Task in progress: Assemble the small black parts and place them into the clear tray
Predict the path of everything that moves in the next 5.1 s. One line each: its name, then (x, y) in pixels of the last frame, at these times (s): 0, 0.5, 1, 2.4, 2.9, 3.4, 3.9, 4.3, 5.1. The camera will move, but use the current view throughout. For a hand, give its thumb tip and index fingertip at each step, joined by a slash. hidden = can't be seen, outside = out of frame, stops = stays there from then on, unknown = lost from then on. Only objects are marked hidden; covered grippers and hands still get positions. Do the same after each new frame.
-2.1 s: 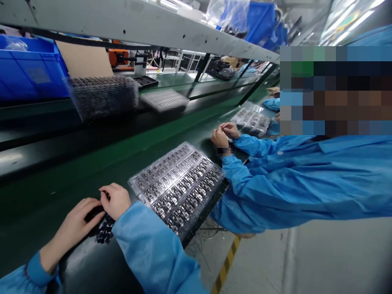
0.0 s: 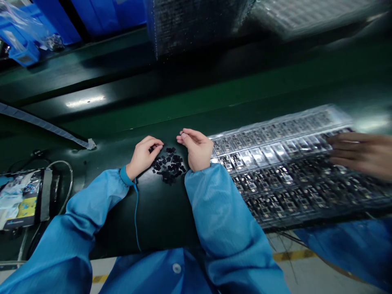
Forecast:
small black plastic part: (181, 134) (179, 133) (178, 134) (176, 139) (176, 139) (173, 139) stops
left hand: (161, 146)/(163, 146) (160, 145)/(162, 142) (159, 146)/(162, 144) (164, 152)/(164, 149) (162, 149)/(162, 145) (158, 144)/(159, 141) (155, 142)/(157, 138) (158, 145)/(158, 143) (157, 145)/(160, 142)
right hand: (182, 133)/(182, 130) (177, 136)/(178, 130) (177, 136)/(180, 129) (173, 140)/(175, 138) (176, 140)/(174, 137) stops

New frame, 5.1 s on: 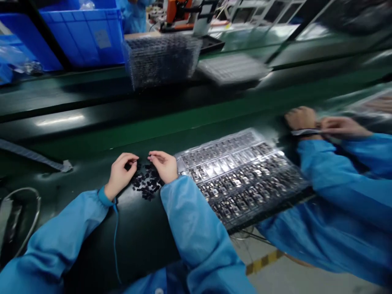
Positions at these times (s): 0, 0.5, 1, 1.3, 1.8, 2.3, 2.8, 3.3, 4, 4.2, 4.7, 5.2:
left hand: (136, 162)/(138, 160) (135, 160)/(137, 157) (137, 162)/(140, 159) (145, 174)/(146, 170) (143, 169)/(143, 170) (143, 169)/(143, 170) (150, 178)/(154, 169) (144, 166)/(146, 165) (151, 184)/(150, 183) (150, 180)/(149, 180) (142, 167)/(144, 158) (144, 168)/(144, 158)
right hand: (151, 156)/(149, 154) (150, 156)/(150, 153) (150, 156)/(150, 153) (150, 156)/(150, 153) (151, 156)/(149, 154) (150, 156)/(149, 154) (152, 154)/(150, 152) (153, 153)/(152, 151) (152, 154)/(151, 152) (152, 155)/(151, 153) (146, 160)/(149, 154) (143, 162)/(146, 154)

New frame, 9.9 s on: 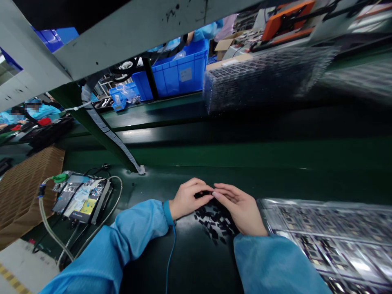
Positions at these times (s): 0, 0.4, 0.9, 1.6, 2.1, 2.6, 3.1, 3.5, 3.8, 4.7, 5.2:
left hand: (213, 197)/(214, 191) (212, 196)/(213, 191) (212, 197)/(213, 191) (213, 197)/(213, 192) (211, 198)/(213, 195) stops

